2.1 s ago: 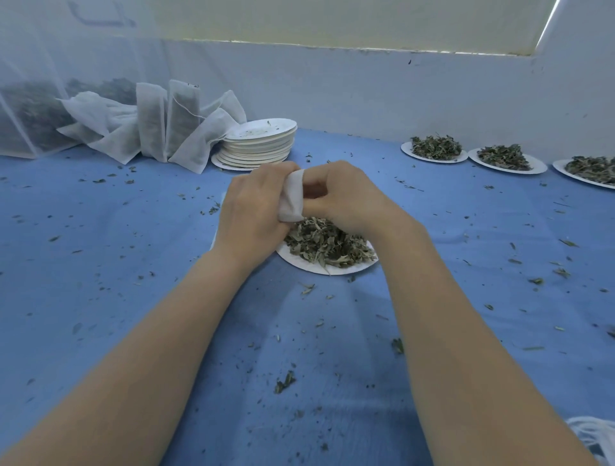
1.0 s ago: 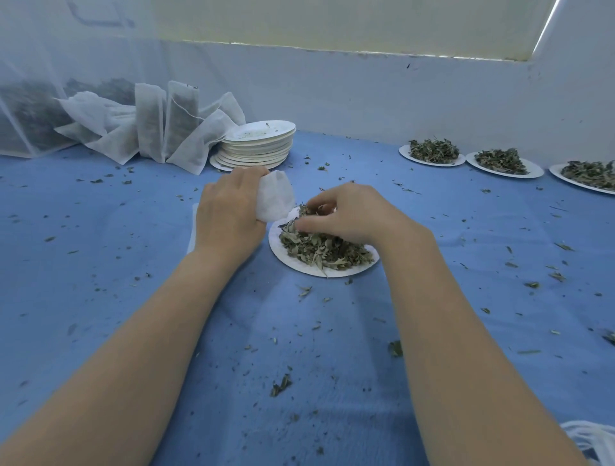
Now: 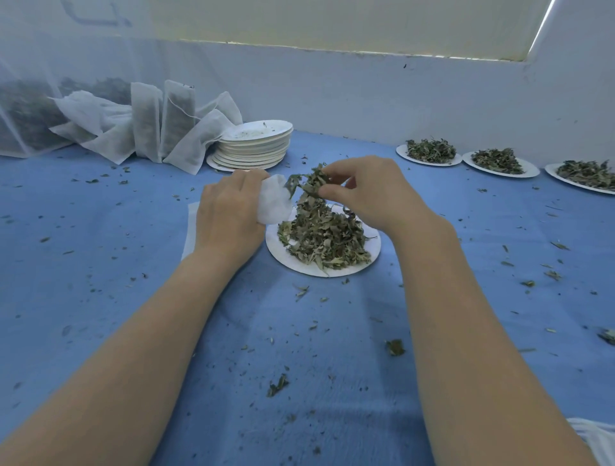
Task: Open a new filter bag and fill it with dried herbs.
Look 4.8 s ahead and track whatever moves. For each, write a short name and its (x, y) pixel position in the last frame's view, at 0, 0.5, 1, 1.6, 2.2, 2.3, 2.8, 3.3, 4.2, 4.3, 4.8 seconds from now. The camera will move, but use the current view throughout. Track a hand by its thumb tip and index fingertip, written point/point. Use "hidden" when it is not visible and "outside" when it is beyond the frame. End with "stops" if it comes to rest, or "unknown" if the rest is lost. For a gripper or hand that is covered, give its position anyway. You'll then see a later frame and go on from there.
white filter bag: (271, 201) (290, 206) (288, 204) (283, 201) (280, 202) (280, 201) (283, 204) (287, 205) (282, 199) (285, 201) (286, 202)
dried herbs: (315, 183) (326, 243) (326, 243) (326, 243) (333, 185) (320, 185) (326, 241) stops
left hand: (243, 210)/(255, 180) (279, 212)/(283, 185) (293, 213)/(282, 182) (274, 213)/(273, 179) (267, 212)/(268, 179) (275, 209)/(267, 176) (291, 208)/(276, 183) (298, 211)/(283, 179) (299, 207)/(283, 174) (303, 208)/(287, 181) (294, 209)/(287, 182)
right hand: (318, 185)/(315, 170) (303, 198)/(301, 206) (296, 203)/(283, 203) (315, 207)/(314, 199) (324, 177)/(323, 176) (312, 181)/(311, 176) (291, 200)/(279, 198) (293, 193)/(288, 182) (299, 191)/(282, 181) (297, 193)/(280, 194) (301, 197)/(292, 199)

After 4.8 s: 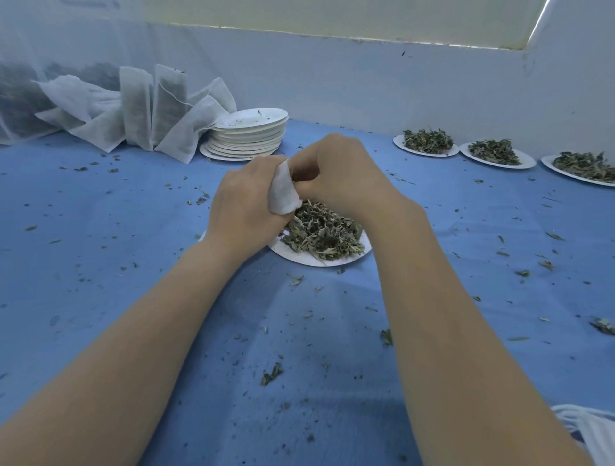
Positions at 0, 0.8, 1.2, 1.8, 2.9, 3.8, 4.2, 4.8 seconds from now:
white filter bag: (281, 190) (268, 190) (276, 192) (266, 194) (281, 187) (274, 187) (283, 191) (278, 191)
dried herbs: (322, 232) (322, 232) (322, 232) (313, 226) (313, 232) (301, 188) (312, 232) (312, 232)
left hand: (289, 198)/(281, 170) (282, 198)/(277, 158) (286, 204)/(280, 162) (271, 207)/(264, 173) (292, 200)/(270, 177) (285, 189)/(271, 164) (295, 198)/(274, 176) (297, 203)/(279, 164)
right hand: (296, 185)/(287, 187) (280, 200)/(254, 194) (282, 192)/(283, 199) (315, 228)/(315, 211) (280, 185)/(279, 175) (302, 190)/(296, 177) (288, 181)/(285, 188) (288, 193)/(283, 202)

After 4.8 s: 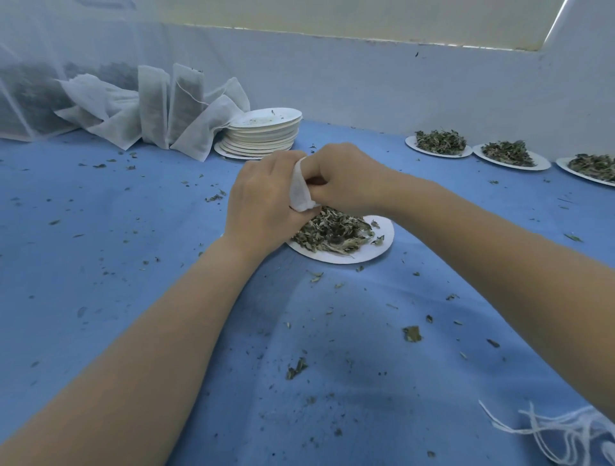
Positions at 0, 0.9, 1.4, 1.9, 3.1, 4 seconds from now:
white filter bag: (299, 188) (285, 182) (290, 187) (295, 181) (302, 186) (287, 180)
dried herbs: (332, 232) (324, 221) (330, 180) (323, 180) (327, 229) (327, 229)
left hand: (316, 201)/(299, 162) (278, 198)/(271, 166) (278, 201)/(275, 168) (300, 198)/(285, 166) (305, 202)/(292, 169) (303, 189)/(285, 161)
right hand: (308, 190)/(306, 198) (341, 223)/(339, 208) (332, 182)/(324, 167) (327, 189)/(291, 168) (321, 180)/(310, 183) (302, 173)/(295, 171)

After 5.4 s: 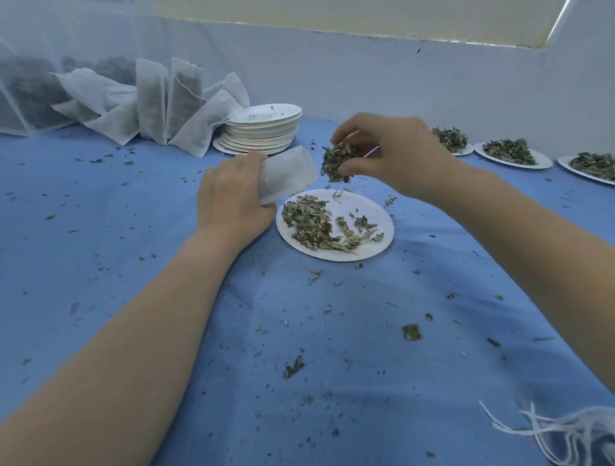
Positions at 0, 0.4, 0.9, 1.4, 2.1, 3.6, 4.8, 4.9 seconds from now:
white filter bag: (281, 176) (291, 181) (284, 175) (280, 186) (271, 169) (303, 178) (301, 182) (301, 184)
dried herbs: (339, 161) (324, 227) (324, 227) (324, 227) (325, 233) (337, 166) (330, 179) (337, 228)
left hand: (262, 198)/(258, 166) (282, 201)/(277, 165) (286, 193)/(275, 158) (291, 192)/(284, 161) (275, 184)/(260, 155) (302, 192)/(288, 162) (308, 193)/(290, 165) (311, 192)/(292, 166)
right hand: (339, 169)/(332, 142) (320, 178)/(305, 163) (315, 172)/(303, 168) (285, 194)/(287, 212) (292, 209)/(316, 207) (317, 180)/(305, 162) (335, 182)/(317, 168) (324, 181)/(312, 171)

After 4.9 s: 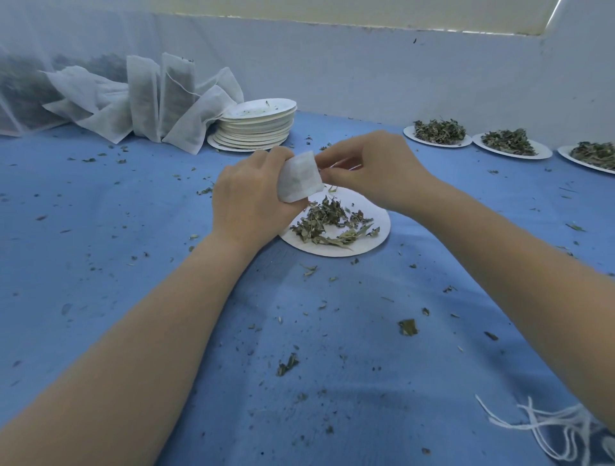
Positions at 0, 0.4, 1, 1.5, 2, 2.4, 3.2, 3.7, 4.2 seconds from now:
dried herbs: (332, 223) (332, 223) (332, 223) (332, 223) (332, 223) (332, 223) (324, 153) (314, 173) (348, 233)
left hand: (305, 187)/(285, 161) (309, 190)/(292, 167) (313, 188)/(305, 165) (322, 194)/(297, 178) (282, 186)/(283, 150) (268, 195)/(273, 160) (282, 199)/(279, 165) (301, 192)/(284, 158) (317, 194)/(292, 164)
right hand: (318, 175)/(305, 165) (306, 175)/(291, 170) (315, 181)/(298, 180) (302, 187)/(283, 185) (299, 170)/(284, 157) (308, 212)/(320, 199) (315, 148)/(316, 136) (300, 185)/(281, 173) (304, 176)/(299, 168)

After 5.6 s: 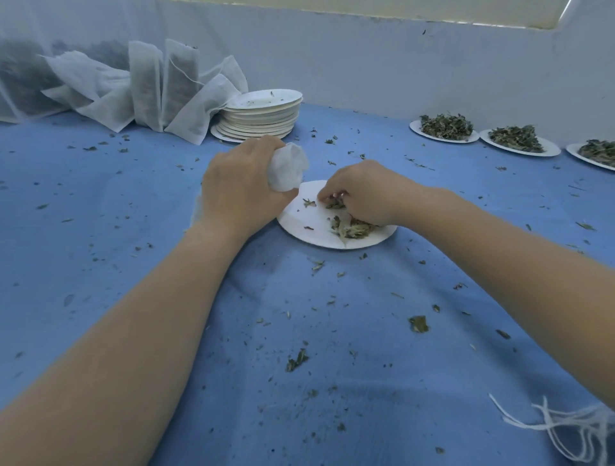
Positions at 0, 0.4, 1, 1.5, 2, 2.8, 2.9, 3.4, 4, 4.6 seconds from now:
white filter bag: (283, 169) (284, 170) (286, 173) (287, 175) (299, 170) (304, 163) (304, 163) (299, 157) (292, 170) (281, 158)
dried herbs: (349, 221) (348, 225) (351, 220) (353, 215) (337, 164) hidden hidden hidden hidden hidden
left hand: (292, 178)/(276, 151) (292, 177)/(276, 154) (292, 179)/(280, 156) (293, 182)/(281, 156) (310, 183)/(293, 147) (332, 170)/(303, 146) (335, 170)/(300, 143) (335, 159)/(302, 138) (300, 198)/(286, 158) (288, 188)/(264, 160)
right hand: (352, 194)/(317, 197) (355, 196)/(303, 208) (322, 236)/(328, 207) (331, 222)/(331, 222) (314, 158)/(311, 159) (321, 162)/(306, 159) (314, 163)/(302, 157) (302, 160)/(322, 171) (319, 142)/(308, 149) (309, 244)/(366, 173)

